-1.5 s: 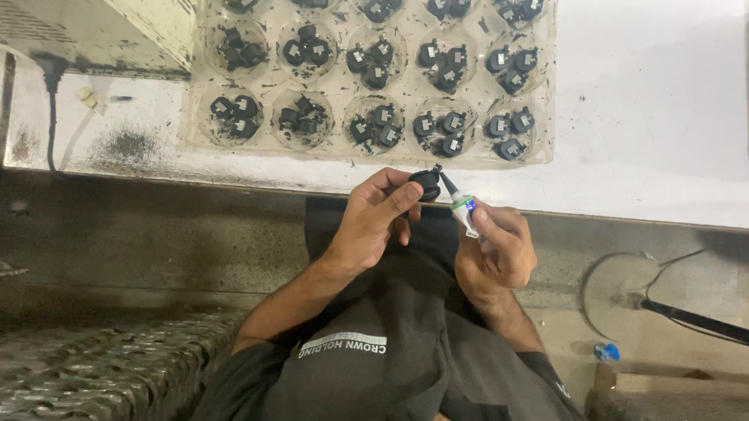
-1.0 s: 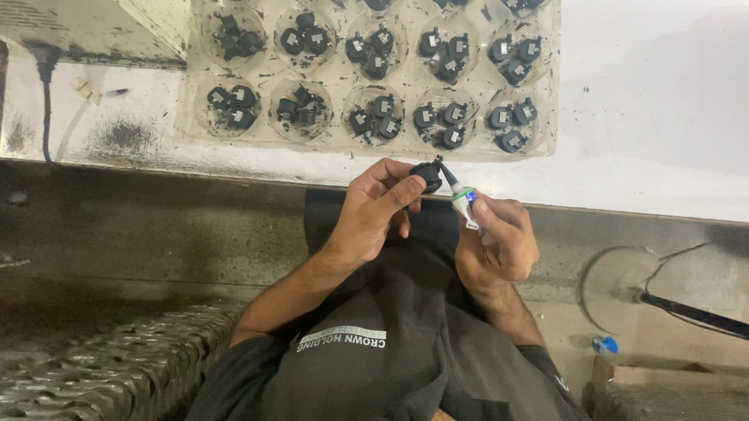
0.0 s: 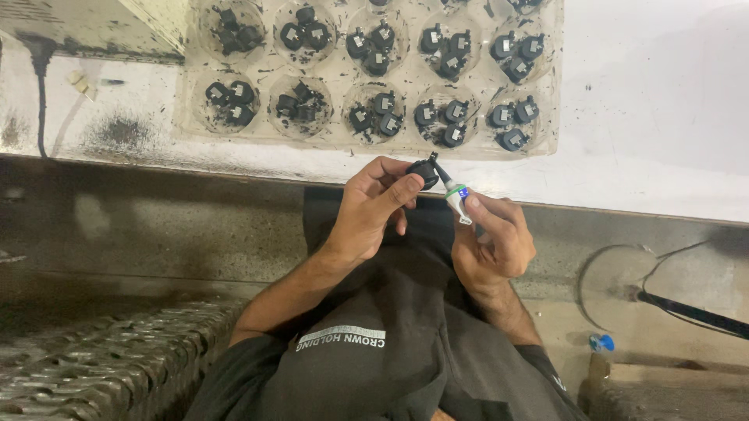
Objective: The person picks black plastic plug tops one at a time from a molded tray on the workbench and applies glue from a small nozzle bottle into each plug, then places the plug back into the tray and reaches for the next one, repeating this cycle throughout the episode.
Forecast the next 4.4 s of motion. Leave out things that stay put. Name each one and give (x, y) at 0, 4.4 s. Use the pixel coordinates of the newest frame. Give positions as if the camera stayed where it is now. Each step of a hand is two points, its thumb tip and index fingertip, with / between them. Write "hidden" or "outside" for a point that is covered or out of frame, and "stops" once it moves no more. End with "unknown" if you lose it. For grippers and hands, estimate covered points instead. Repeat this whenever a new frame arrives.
small glue tube with black nozzle: (456, 196) (500, 182)
right hand: (458, 202)/(473, 201) (496, 190)/(518, 182)

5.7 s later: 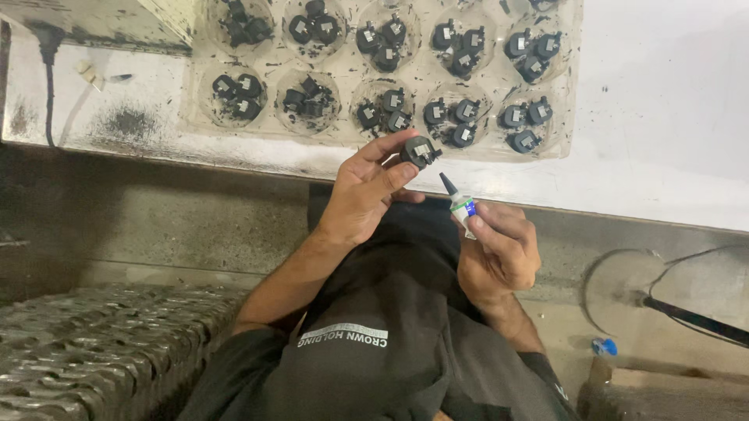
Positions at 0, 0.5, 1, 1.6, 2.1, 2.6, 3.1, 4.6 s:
small glue tube with black nozzle: (462, 208) (456, 198) (456, 200) (455, 201) (490, 207) (472, 202) (466, 200) (453, 200)
black plastic plug top: (418, 152) (427, 156) (428, 157) (428, 157) (431, 170) (431, 178) (431, 180) (418, 173)
left hand: (408, 171)/(414, 134) (416, 174)/(423, 139) (416, 174)/(424, 141) (415, 173)/(424, 143) (416, 177)/(424, 158) (419, 183)/(422, 173) (421, 188)/(424, 174) (405, 173)/(410, 169)
right hand: (457, 216)/(474, 221) (455, 208)/(469, 209) (452, 211)/(468, 212) (452, 211)/(467, 214) (482, 211)/(506, 214) (467, 210)/(483, 211) (461, 206)/(475, 207) (451, 207)/(462, 202)

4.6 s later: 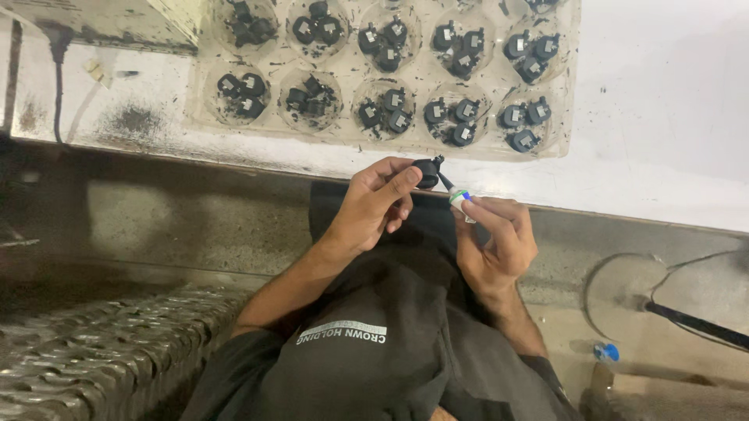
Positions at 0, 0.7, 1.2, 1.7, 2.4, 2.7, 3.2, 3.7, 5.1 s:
small glue tube with black nozzle: (460, 200) (475, 179) (485, 163) (481, 150) (515, 136) (533, 146) (531, 147) (512, 155) (490, 165)
black plastic plug top: (425, 173) outside hidden hidden hidden hidden hidden hidden hidden
black plastic plug top: hidden hidden hidden hidden (437, 44) (493, 186) (496, 195) (440, 101) (455, 123)
left hand: (412, 173)/(417, 169) outside outside outside (446, 65)/(446, 38) (494, 207)/(498, 178) (489, 209)/(504, 183) (426, 123)/(437, 89) (443, 143)/(452, 106)
right hand: (458, 208)/(469, 202) (475, 189)/(485, 180) (482, 172)/(493, 165) (479, 162)/(491, 154) (511, 152)/(529, 149) (525, 174)/(546, 167) (524, 164)/(545, 158) (506, 171)/(522, 165) (483, 176)/(503, 173)

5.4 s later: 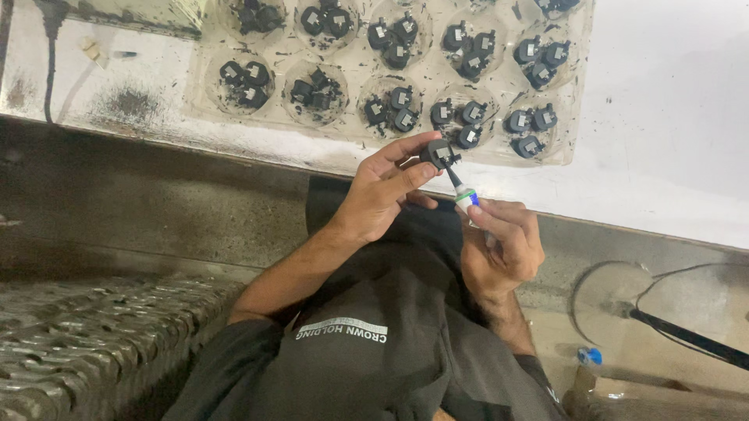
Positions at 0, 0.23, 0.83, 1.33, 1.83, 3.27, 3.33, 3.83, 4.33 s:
small glue tube with black nozzle: (466, 198) (464, 200) (476, 199) (477, 198) (478, 198) (476, 196) (476, 195) (487, 193) (498, 192)
black plastic plug top: (439, 153) (439, 153) (441, 170) (445, 174) (447, 175) (358, 36) (342, 7) hidden hidden
left hand: (426, 172)/(436, 138) (426, 171)/(436, 139) (428, 172)/(430, 175) (434, 180)/(434, 176) (436, 180)/(435, 175) (371, 49)/(355, 19) (358, 18)/outside unknown
right hand: (459, 208)/(476, 210) (459, 209)/(474, 211) (469, 208)/(485, 212) (470, 205)/(485, 209) (471, 206)/(486, 209) (475, 206)/(486, 199) (476, 206)/(487, 199) (486, 205)/(498, 201) (494, 203)/(508, 201)

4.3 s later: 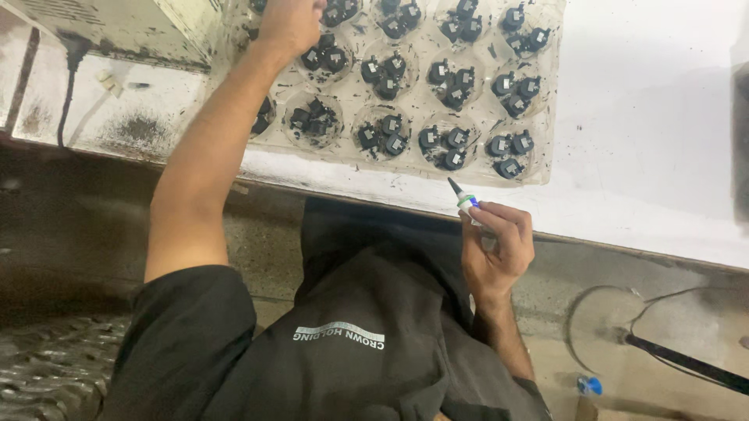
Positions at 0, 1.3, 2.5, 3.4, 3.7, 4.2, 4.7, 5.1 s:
small glue tube with black nozzle: (467, 202) (479, 199) (498, 201) (473, 220) (468, 218) (474, 220) (479, 220) (457, 224)
black plastic plug top: (335, 58) (335, 58) (339, 64) hidden hidden (466, 252) (437, 185) (430, 181)
right hand: (465, 213)/(475, 210) (477, 209)/(491, 204) (498, 212)/(514, 196) (475, 232)/(492, 213) (469, 232)/(485, 210) (475, 229)/(492, 214) (477, 227)/(496, 217) (458, 226)/(475, 223)

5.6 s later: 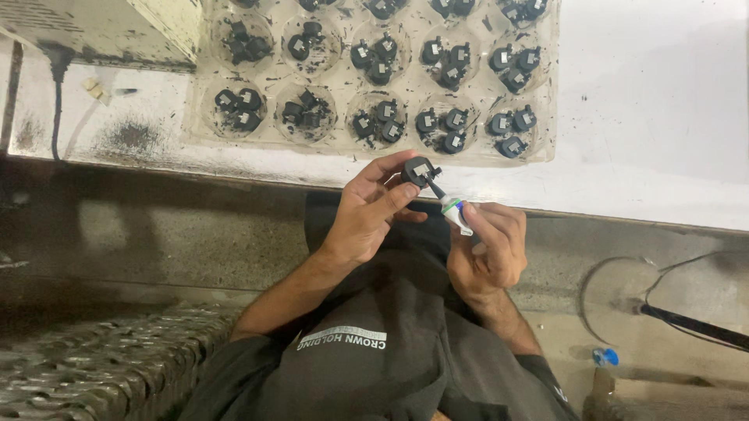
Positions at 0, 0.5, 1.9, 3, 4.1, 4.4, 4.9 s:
small glue tube with black nozzle: (453, 209) (452, 208) (457, 210) (463, 205) (446, 196) (457, 192) (470, 185)
black plastic plug top: (418, 171) (420, 173) (426, 179) (428, 185) (398, 158) (310, 48) hidden
left hand: (408, 189)/(412, 155) (411, 191)/(414, 157) (412, 189)/(420, 166) (416, 191)/(416, 183) (385, 160)/(389, 161) (325, 59)/(313, 37) (311, 35)/(310, 28)
right hand: (452, 214)/(467, 207) (455, 212)/(467, 206) (461, 216)/(471, 212) (467, 210)/(476, 207) (455, 207)/(460, 197) (459, 197)/(470, 190) (468, 195)/(483, 185)

